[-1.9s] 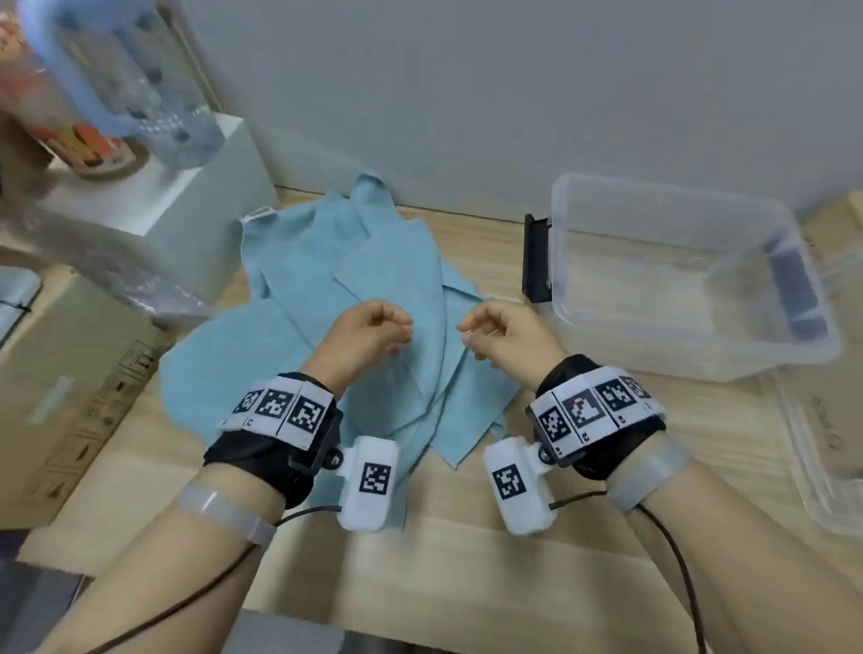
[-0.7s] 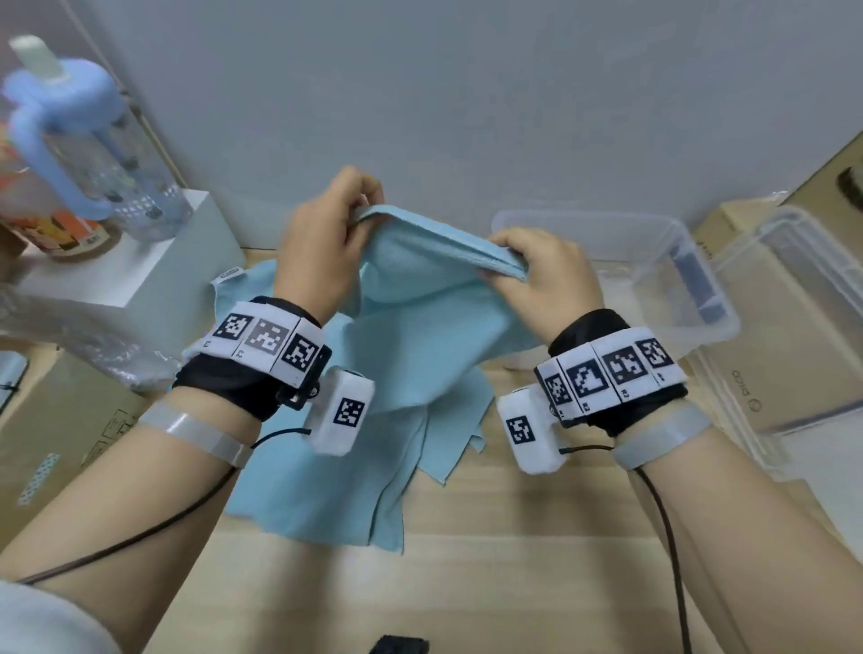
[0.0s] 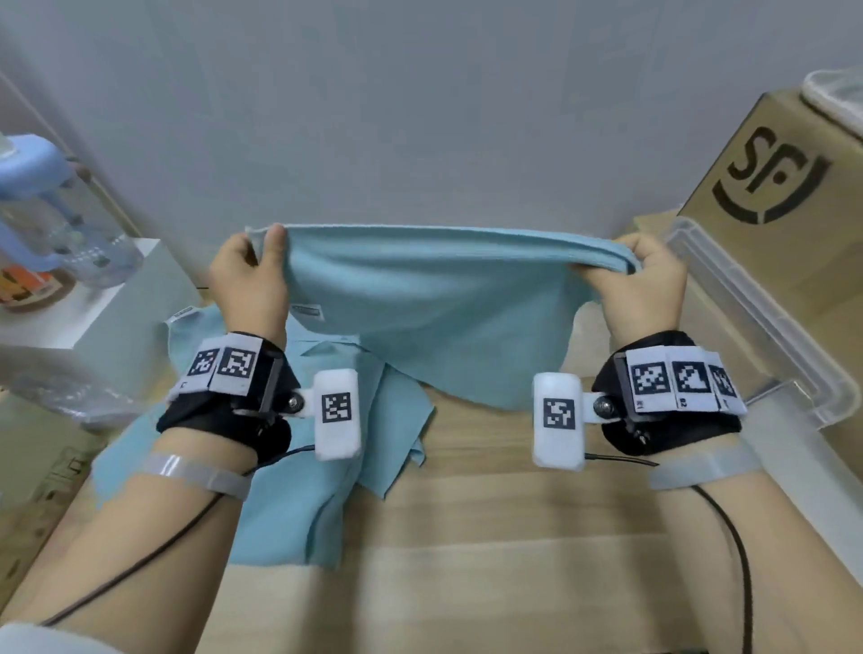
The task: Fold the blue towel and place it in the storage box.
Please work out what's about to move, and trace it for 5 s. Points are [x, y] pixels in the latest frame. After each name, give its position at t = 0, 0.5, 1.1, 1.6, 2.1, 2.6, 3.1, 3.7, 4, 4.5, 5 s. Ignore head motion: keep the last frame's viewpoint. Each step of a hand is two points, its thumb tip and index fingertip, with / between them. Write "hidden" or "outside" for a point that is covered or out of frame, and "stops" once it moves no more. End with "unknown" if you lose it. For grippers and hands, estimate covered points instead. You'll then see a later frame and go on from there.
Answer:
blue towel: [445, 303] [500, 287] [476, 453] [474, 473] [470, 474] [477, 484] stops
left hand: [278, 225]/[273, 259] [247, 149]/[248, 182] [324, 332]/[334, 332] [356, 445]/[362, 457] [368, 475]/[374, 469] [371, 527]/[392, 510] [371, 543]/[383, 510] [364, 534]/[376, 511] [456, 508]/[456, 455] [434, 532]/[410, 432] [353, 467]/[342, 460]
right hand: [571, 260]/[601, 260] [708, 190]/[715, 181] [602, 333]/[610, 362] [595, 449]/[587, 447] [569, 460]/[578, 468] [583, 493]/[590, 493] [586, 510]/[592, 490] [597, 517]/[598, 481] [476, 484]/[473, 432] [510, 526]/[535, 424] [430, 467]/[430, 453]

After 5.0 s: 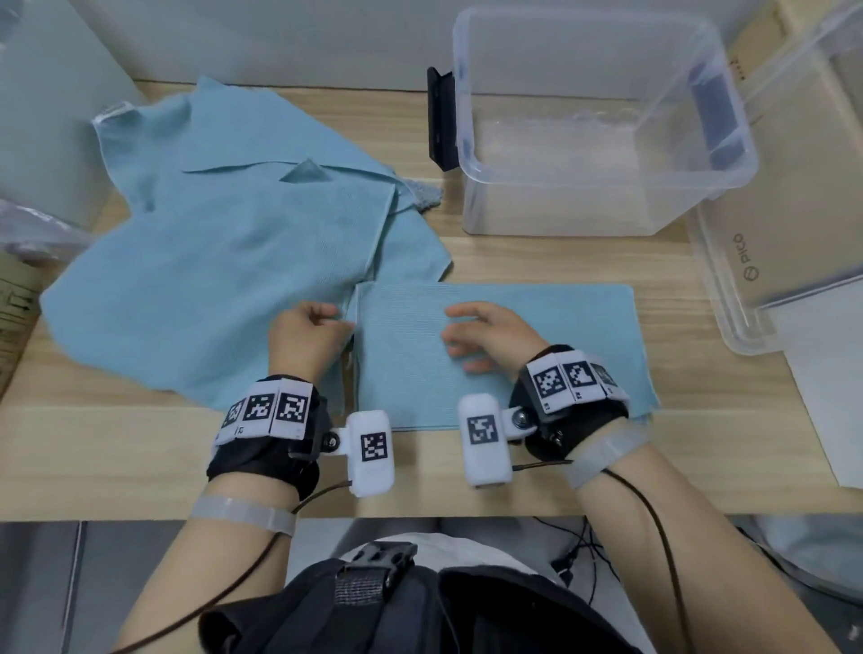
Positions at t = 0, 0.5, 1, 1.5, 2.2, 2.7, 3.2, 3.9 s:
blue towel: [496, 353] [507, 349] [544, 350] [539, 351] [548, 345] [549, 339] [562, 337] [548, 270]
left hand: [355, 324]/[342, 315] [390, 356]/[382, 346] [494, 351]/[478, 309] [437, 344]/[430, 329] [499, 342]/[510, 316] [502, 317]/[525, 314] [529, 315]/[517, 303] [553, 229]/[557, 212]
right hand: [446, 330]/[447, 315] [437, 324]/[439, 318] [487, 317]/[477, 322] [496, 344]/[489, 330] [529, 353]/[540, 362] [509, 326]/[528, 320] [565, 338]/[570, 332] [545, 287]/[532, 245]

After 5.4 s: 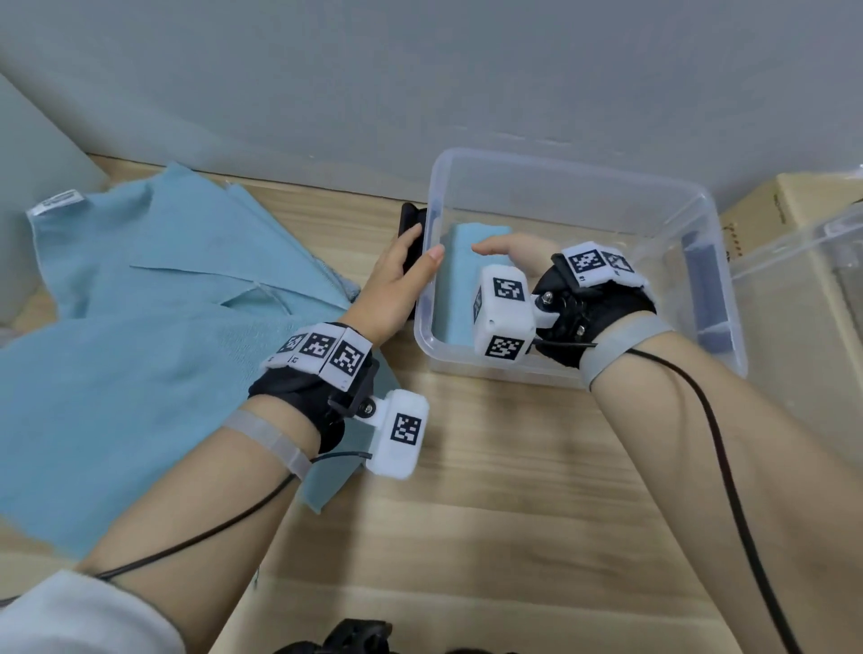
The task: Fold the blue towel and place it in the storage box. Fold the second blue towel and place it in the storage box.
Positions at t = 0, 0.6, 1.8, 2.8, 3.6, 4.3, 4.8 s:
blue towel: [467, 281] [477, 296] stops
blue towel: [155, 398] [155, 398] [200, 379] [504, 422] [478, 461] [455, 475] [450, 484]
left hand: [449, 240]/[425, 223] [283, 422]/[301, 401] [117, 469]/[162, 444] [144, 344]/[127, 414] [319, 343]/[343, 331] [311, 491]/[319, 505] [316, 536]/[319, 516]
right hand: [449, 238]/[477, 246] [382, 410]/[373, 386] [323, 383]/[313, 365] outside [711, 405]/[774, 357] [611, 530]/[601, 536] [596, 572]/[618, 575]

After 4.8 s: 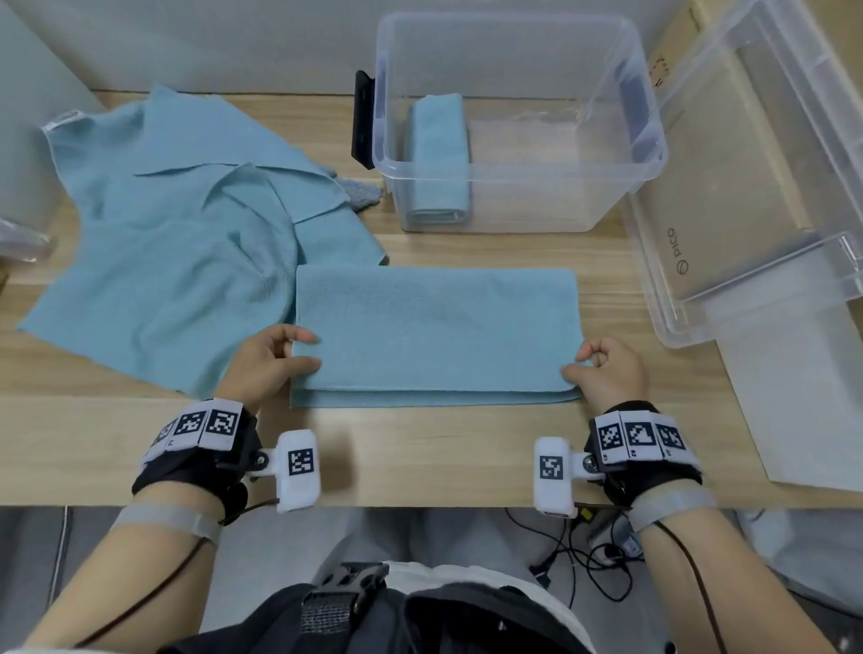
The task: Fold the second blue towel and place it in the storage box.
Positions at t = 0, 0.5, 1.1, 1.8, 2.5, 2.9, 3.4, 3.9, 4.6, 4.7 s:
blue towel: [436, 334] [436, 337] [442, 337] [429, 335] [451, 332] [466, 335] [469, 330] [473, 332] [477, 323] [487, 327]
left hand: [318, 364]/[317, 342] [316, 384]/[318, 347] [418, 366]/[408, 285] [318, 310]/[312, 278] [350, 334]/[340, 298] [382, 336]/[384, 303] [380, 295]/[394, 303] [413, 300]/[414, 304] [442, 278]/[463, 288] [441, 289]/[452, 292]
right hand: [564, 375]/[578, 363] [560, 376]/[564, 363] [408, 376]/[426, 286] [464, 327]/[500, 267] [355, 298]/[358, 308] [407, 310]/[410, 303] [390, 317]/[395, 314] [453, 343]/[481, 337] [472, 320]/[471, 320] [490, 328]/[494, 331]

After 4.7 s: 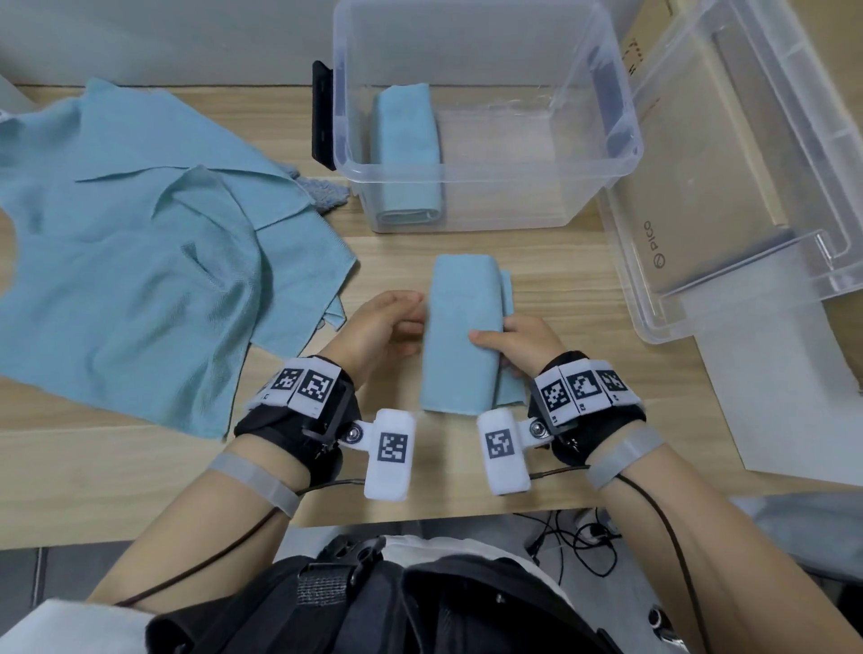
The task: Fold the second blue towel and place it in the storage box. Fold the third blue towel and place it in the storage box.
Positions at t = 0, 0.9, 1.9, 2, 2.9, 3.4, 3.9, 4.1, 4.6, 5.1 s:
blue towel: [465, 332] [405, 224] [397, 117] [400, 117] [405, 122] stops
blue towel: [138, 303] [138, 303] [138, 303] [138, 303] [138, 303] [186, 293] [302, 293] [350, 270] [389, 141] [417, 227]
left hand: [415, 297]/[426, 300] [411, 203]/[419, 179] [353, 99]/[336, 47] [354, 103]/[339, 53] [182, 332]/[181, 306] [125, 259]/[102, 220] [297, 232]/[290, 177] [278, 153]/[275, 132] outside [152, 176]/[187, 178]
right hand: [468, 334]/[472, 337] [419, 226]/[421, 188] [394, 102]/[405, 120] [391, 85]/[415, 94] [284, 303]/[286, 287] [182, 264]/[181, 245] [325, 237]/[293, 230] [445, 202]/[436, 191] [655, 20]/[692, 4] [650, 160]/[643, 165]

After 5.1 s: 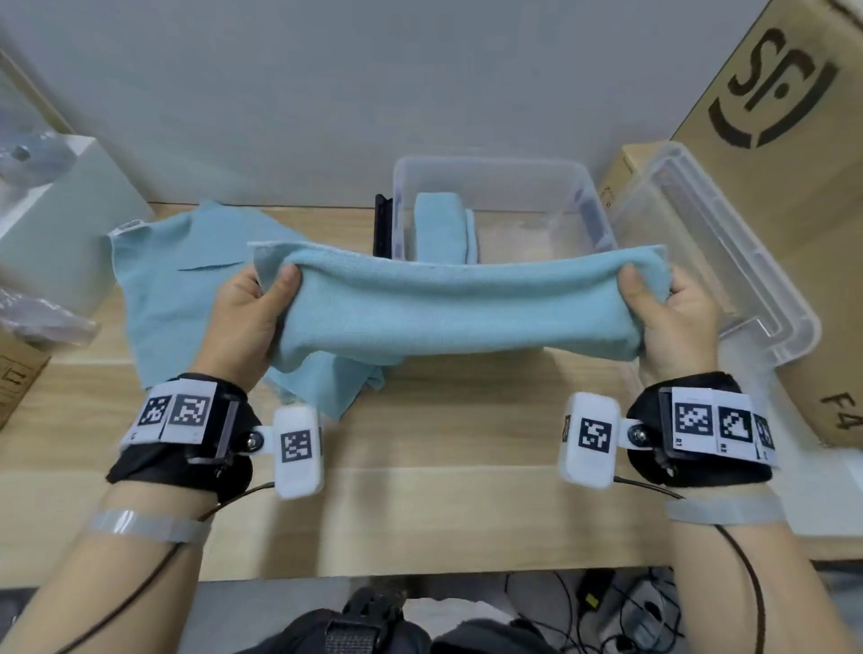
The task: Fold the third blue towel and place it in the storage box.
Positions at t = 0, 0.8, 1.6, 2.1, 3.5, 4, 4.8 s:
blue towel: [458, 303] [452, 411] [453, 413] [460, 410] [454, 424] [461, 421] [466, 421]
left hand: [299, 261]/[313, 264] [350, 345]/[352, 358] [353, 359]/[330, 366] [349, 462]/[335, 454] [350, 363]/[343, 367] [364, 401]/[336, 417] [369, 425]/[360, 400]
right hand: [623, 260]/[620, 263] [549, 359]/[551, 367] [553, 368]/[571, 360] [556, 448]/[570, 455] [567, 365]/[568, 367] [434, 384]/[435, 370] [436, 396]/[432, 387]

